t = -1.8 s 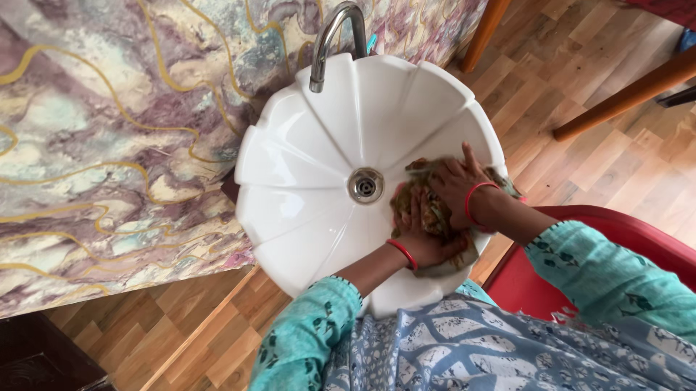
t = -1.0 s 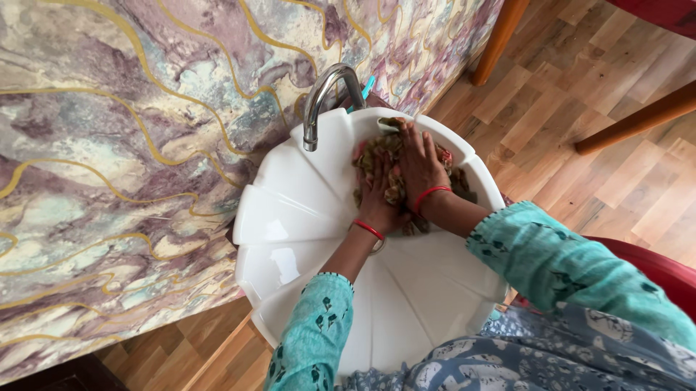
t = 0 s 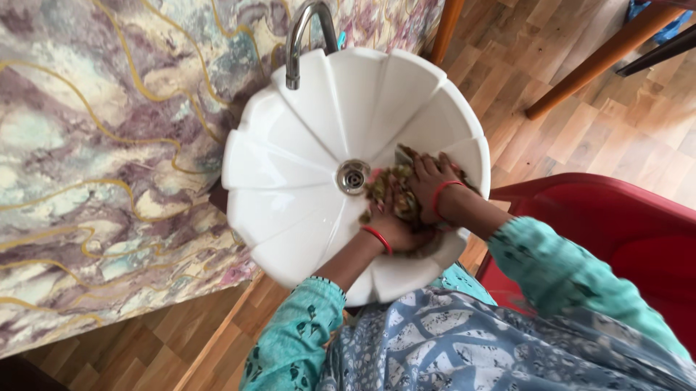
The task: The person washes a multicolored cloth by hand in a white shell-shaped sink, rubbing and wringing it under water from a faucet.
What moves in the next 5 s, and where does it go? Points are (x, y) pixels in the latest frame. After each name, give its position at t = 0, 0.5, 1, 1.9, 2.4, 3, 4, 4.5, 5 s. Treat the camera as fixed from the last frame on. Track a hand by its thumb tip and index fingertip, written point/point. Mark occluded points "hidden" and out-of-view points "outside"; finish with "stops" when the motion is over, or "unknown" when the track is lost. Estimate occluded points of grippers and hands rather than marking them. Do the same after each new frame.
multicolored cloth: (405, 199) (419, 186) (393, 136) (354, 254) (268, 196) (295, 102) (388, 246) (393, 142) (355, 117)
left hand: (428, 241)/(422, 210) (440, 213)/(418, 175) (409, 160)/(386, 133) (346, 284)/(351, 256) (279, 231)/(258, 184) (297, 130)/(290, 95) (401, 293)/(401, 255) (416, 174)/(392, 141) (378, 145)/(358, 120)
right hand: (427, 214)/(415, 174) (447, 194)/(420, 157) (416, 133)/(384, 107) (367, 291)/(364, 237) (279, 233)/(272, 197) (283, 126)/(298, 84) (393, 279)/(395, 235) (413, 152)/(396, 123) (370, 124)/(354, 101)

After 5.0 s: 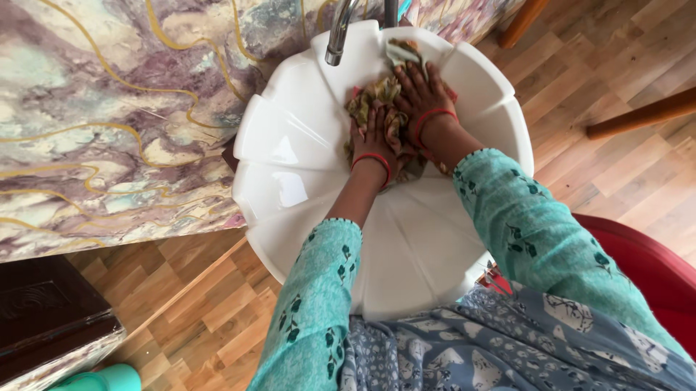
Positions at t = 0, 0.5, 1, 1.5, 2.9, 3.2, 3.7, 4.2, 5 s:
multicolored cloth: (394, 114) (390, 205) (347, 248) (320, 136) (415, 256) (436, 158) (400, 114) (396, 247) (294, 159)
left hand: (410, 156)/(397, 118) (402, 233)/(389, 194) (354, 299)/(360, 255) (327, 182)/(319, 134) (411, 311)/(421, 266) (443, 218)/(441, 175) (423, 165)/(403, 124) (400, 290)/(392, 245) (280, 179)/(282, 147)
right hand: (409, 127)/(399, 93) (392, 224)/(395, 185) (349, 275)/(354, 235) (331, 172)/(332, 127) (427, 282)/(430, 242) (447, 170)/(438, 138) (422, 109)/(403, 88) (406, 284)/(404, 230) (294, 201)/(294, 155)

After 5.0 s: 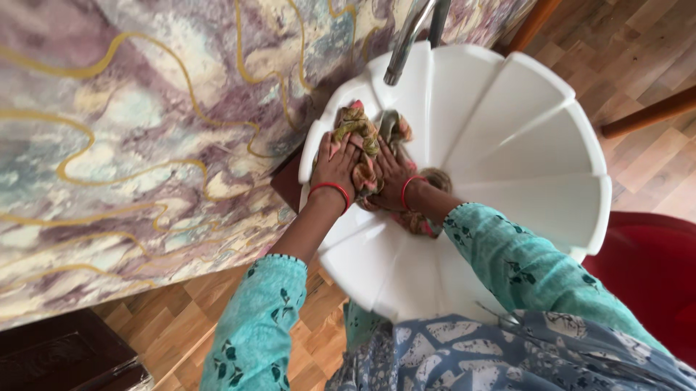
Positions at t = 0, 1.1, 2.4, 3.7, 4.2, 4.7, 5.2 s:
multicolored cloth: (368, 157) (431, 186) (510, 198) (406, 259) (401, 245) (400, 248) (397, 251)
left hand: (357, 176)/(357, 146) (434, 206)/(428, 183) (577, 248)/(522, 215) (489, 344)/(458, 287) (447, 380)/(429, 320) (451, 373)/(434, 318) (458, 363)/(443, 310)
right hand: (367, 197)/(366, 154) (436, 204)/(437, 168) (530, 193)/(498, 175) (405, 294)/(396, 244) (389, 274)/(396, 231) (388, 279)/(396, 234) (385, 282)/(394, 236)

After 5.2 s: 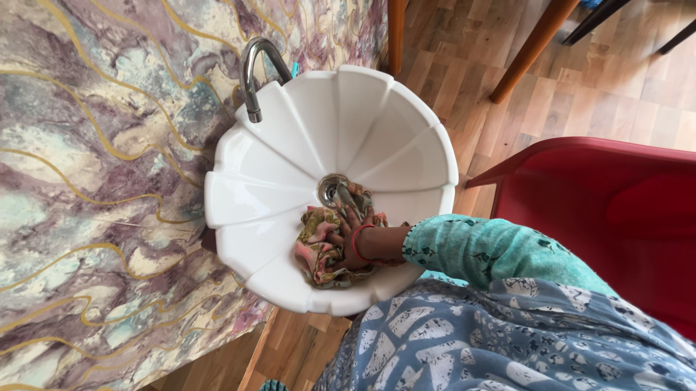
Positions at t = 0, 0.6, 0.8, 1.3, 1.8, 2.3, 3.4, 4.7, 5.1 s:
multicolored cloth: (332, 243) (344, 247) (313, 228) (273, 188) (369, 221) (352, 175) (339, 136) (389, 234) (334, 153)
left hand: (381, 301)/(358, 265) (371, 280)/(330, 238) (349, 272)/(302, 224) (304, 221)/(259, 174) (408, 254)/(360, 211) (393, 186)/(336, 167) (377, 156)/(326, 138) (418, 268)/(382, 224) (371, 172)/(329, 133)
right hand: (330, 274)/(326, 233) (357, 288)/(333, 254) (328, 268)/(307, 234) (281, 225)/(262, 190) (385, 245)/(363, 217) (371, 192)/(340, 175) (362, 153)/(331, 135) (412, 263)/(396, 232) (361, 161)/(339, 142)

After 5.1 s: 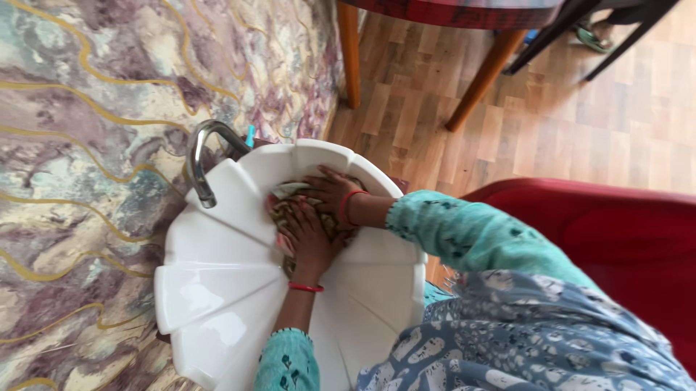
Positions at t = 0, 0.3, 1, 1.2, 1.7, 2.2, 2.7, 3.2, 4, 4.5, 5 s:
multicolored cloth: (309, 219) (265, 206) (347, 311) (313, 316) (228, 256) (325, 290) (379, 228) (311, 206) (296, 210) (230, 235) (293, 256)
left hand: (348, 235)/(301, 202) (297, 232)/(254, 191) (387, 342)/(342, 305) (362, 359)/(314, 319) (276, 287)/(217, 248) (379, 324)/(329, 282) (429, 245)/(370, 222) (358, 202)/(306, 208) (352, 207)/(301, 211) (272, 238)/(221, 230) (328, 250)/(291, 261)
right hand: (337, 224)/(313, 206) (290, 228)/(272, 199) (381, 337)/(355, 297) (349, 345)/(322, 314) (259, 284)/(235, 248) (356, 321)/(329, 283) (415, 241)/(378, 224) (345, 205)/(312, 201) (332, 208)/(298, 202) (264, 248)/(222, 221) (316, 253)/(285, 255)

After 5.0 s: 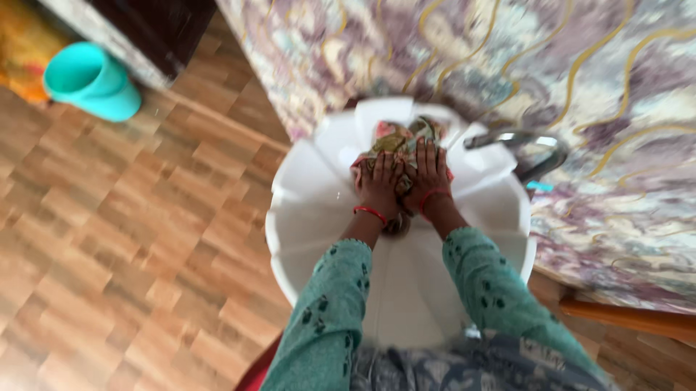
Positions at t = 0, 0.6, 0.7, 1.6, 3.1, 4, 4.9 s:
multicolored cloth: (402, 163) (360, 253) (355, 239) (371, 172) (430, 158) (368, 262) (359, 186)
left hand: (400, 199)/(397, 161) (393, 306)/(363, 255) (383, 292)/(352, 241) (387, 222)/(365, 168) (446, 218)/(425, 156) (390, 328)/(366, 264) (351, 240)/(355, 176)
right hand: (401, 186)/(405, 156) (377, 295)/(355, 251) (369, 277)/(354, 235) (374, 204)/(372, 169) (434, 200)/(435, 156) (371, 305)/(364, 275) (346, 222)/(364, 181)

